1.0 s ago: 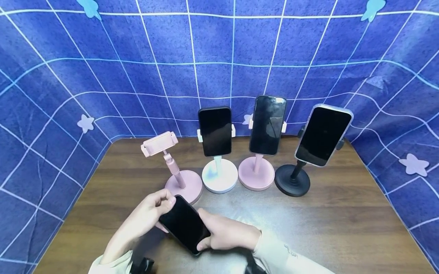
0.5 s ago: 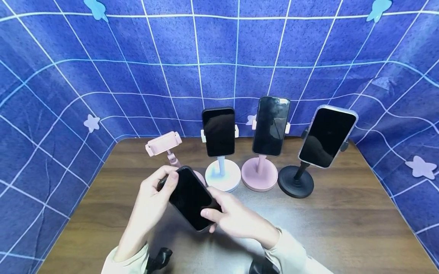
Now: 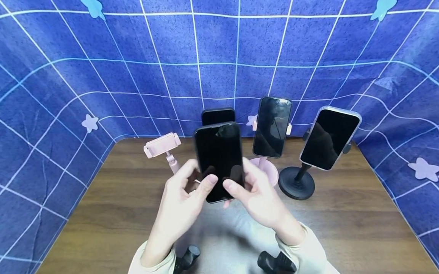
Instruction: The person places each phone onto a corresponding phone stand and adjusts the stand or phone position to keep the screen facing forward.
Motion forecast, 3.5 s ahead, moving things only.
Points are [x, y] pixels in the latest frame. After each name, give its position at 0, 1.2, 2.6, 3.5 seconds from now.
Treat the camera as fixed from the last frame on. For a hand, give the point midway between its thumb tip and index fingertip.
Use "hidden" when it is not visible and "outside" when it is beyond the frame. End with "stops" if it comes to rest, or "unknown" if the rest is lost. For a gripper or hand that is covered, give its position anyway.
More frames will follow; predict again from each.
black phone in a dark case: [219, 161] [249, 150] [252, 150] [256, 150]
left hand: [211, 175] [236, 172] [240, 172] [243, 169]
right hand: [217, 174] [245, 163] [250, 162] [251, 165]

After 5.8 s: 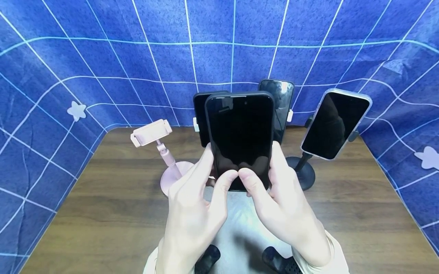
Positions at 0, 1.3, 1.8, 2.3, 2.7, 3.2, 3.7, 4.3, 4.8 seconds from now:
black phone in a dark case: [241, 140] [226, 140] [246, 130] [253, 128] [250, 125] [233, 120] [232, 120] [226, 128] [224, 130]
left hand: [219, 168] [212, 157] [229, 166] [232, 177] unknown
right hand: [239, 158] [235, 155] [250, 150] [254, 147] [252, 147] [243, 155] [242, 148] [236, 155] [235, 154]

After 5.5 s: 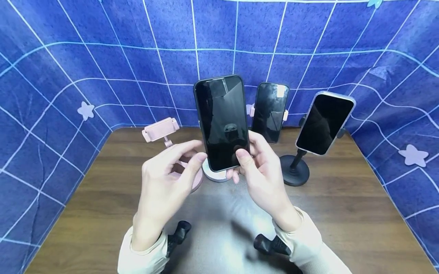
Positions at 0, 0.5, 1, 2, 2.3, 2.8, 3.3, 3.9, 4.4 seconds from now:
black phone in a dark case: [222, 123] [216, 125] [206, 132] [178, 131] [168, 130] [165, 123] [162, 124] [161, 126] [159, 130]
pink phone stand: [169, 144] [169, 144] [169, 144] [177, 175] [176, 173] [175, 165] stops
left hand: [198, 151] [162, 139] [140, 127] [141, 129] [141, 130] [141, 129] [141, 131] [146, 125] [144, 130]
right hand: [231, 142] [224, 142] [215, 146] [188, 145] [178, 142] [175, 136] [173, 138] [170, 139] [177, 134]

